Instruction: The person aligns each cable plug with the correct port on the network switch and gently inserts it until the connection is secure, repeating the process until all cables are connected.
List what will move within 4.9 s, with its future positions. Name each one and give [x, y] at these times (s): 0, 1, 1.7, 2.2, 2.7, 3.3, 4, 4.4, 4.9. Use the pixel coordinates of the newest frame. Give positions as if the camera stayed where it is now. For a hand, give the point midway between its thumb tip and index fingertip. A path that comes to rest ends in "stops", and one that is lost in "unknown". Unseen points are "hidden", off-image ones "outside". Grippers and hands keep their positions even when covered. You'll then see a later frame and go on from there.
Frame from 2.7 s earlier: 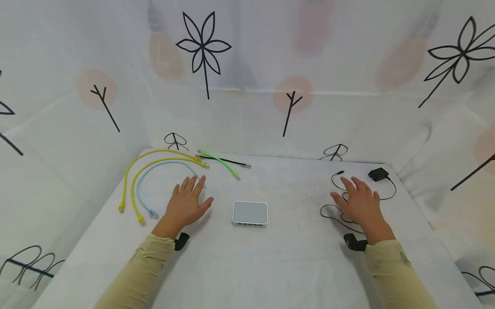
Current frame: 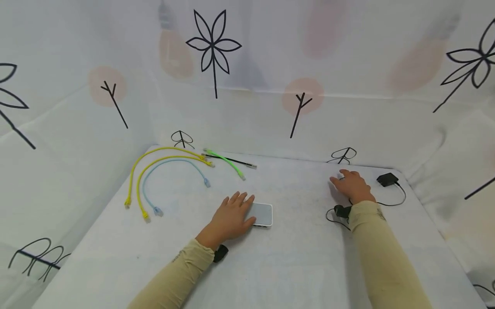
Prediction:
black power cable with adapter: [387, 205] [384, 205] [384, 207] [386, 207] [380, 209] [376, 210] stops
left hand: [261, 209] [270, 214] stops
right hand: [344, 175] [349, 180] [352, 182] [351, 184] [342, 187] [334, 192] [324, 198] [315, 203] [305, 208]

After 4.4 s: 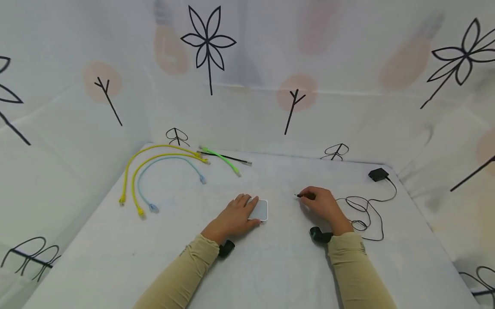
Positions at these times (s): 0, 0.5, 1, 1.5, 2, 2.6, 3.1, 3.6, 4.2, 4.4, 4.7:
right hand: [309, 198] [300, 203] [295, 206] [289, 209] [285, 210] [282, 211] stops

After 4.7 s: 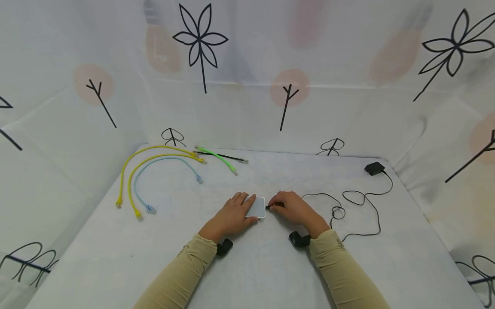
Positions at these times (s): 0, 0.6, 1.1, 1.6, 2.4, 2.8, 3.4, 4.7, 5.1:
right hand: [277, 208] [275, 208] [275, 208] [274, 208] [275, 208] [275, 208] [273, 204] [266, 204] [267, 205]

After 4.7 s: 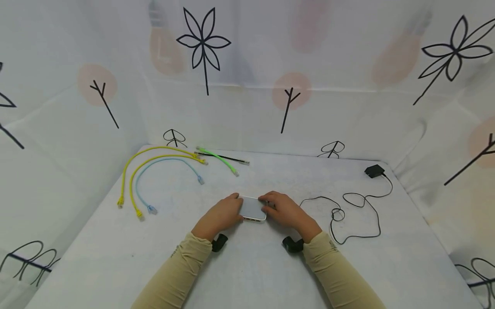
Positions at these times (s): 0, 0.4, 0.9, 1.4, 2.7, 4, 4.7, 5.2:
left hand: [249, 213] [249, 211] [249, 206] [261, 211] [261, 207] [243, 203] unknown

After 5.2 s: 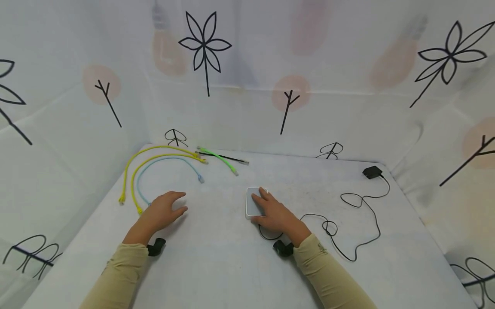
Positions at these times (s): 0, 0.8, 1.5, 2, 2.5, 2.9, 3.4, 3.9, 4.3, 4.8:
light blue ethernet cable: [157, 160] [157, 160] [157, 160] [157, 160] [158, 160] [161, 161] [165, 162] [166, 165] [167, 168] [169, 172]
left hand: [192, 202] [173, 207] [164, 207] [161, 204] [161, 207] [171, 207] [184, 207] [197, 207] [207, 207] [219, 209]

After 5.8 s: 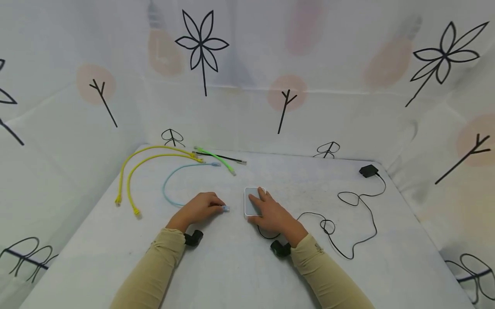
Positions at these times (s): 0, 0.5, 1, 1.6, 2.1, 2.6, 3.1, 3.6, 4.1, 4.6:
left hand: [231, 209] [236, 209] [239, 209] [244, 209] stops

